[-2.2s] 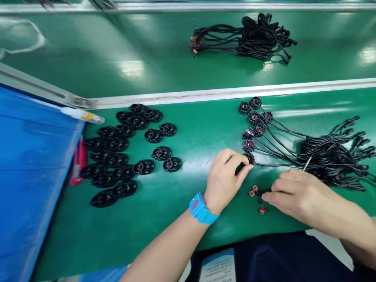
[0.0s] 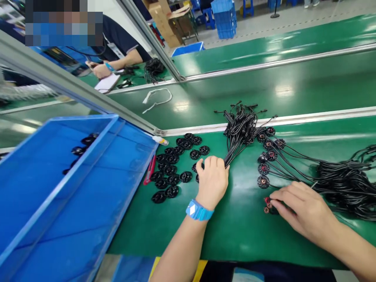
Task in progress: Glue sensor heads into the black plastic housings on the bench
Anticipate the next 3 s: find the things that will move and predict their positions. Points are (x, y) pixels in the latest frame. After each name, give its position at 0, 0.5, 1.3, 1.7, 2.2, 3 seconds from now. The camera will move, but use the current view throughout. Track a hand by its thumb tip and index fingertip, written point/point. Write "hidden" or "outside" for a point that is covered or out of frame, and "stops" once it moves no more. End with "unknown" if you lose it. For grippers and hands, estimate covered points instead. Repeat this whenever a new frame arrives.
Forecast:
thin metal screwdriver: hidden hidden hidden (312, 199) (311, 206) (290, 218)
red sensor head on black cable: (267, 201) (269, 198) (271, 195) (274, 198) (287, 195) (273, 206)
round black plastic housing: (203, 176) (203, 176) (203, 176) (203, 176) (202, 182) (252, 203)
round black plastic housing: (196, 167) (196, 167) (196, 167) (196, 167) (199, 170) (252, 187)
left hand: (227, 166)/(223, 164) (275, 208)/(269, 193) (272, 197)/(270, 195) (276, 201)/(274, 198) (206, 186)/(204, 167) (264, 221)/(259, 191)
right hand: (276, 203)/(270, 200) (282, 198)/(279, 196) (279, 202)/(274, 194) (284, 205)/(279, 201) (293, 196)/(290, 195) (278, 208)/(276, 209)

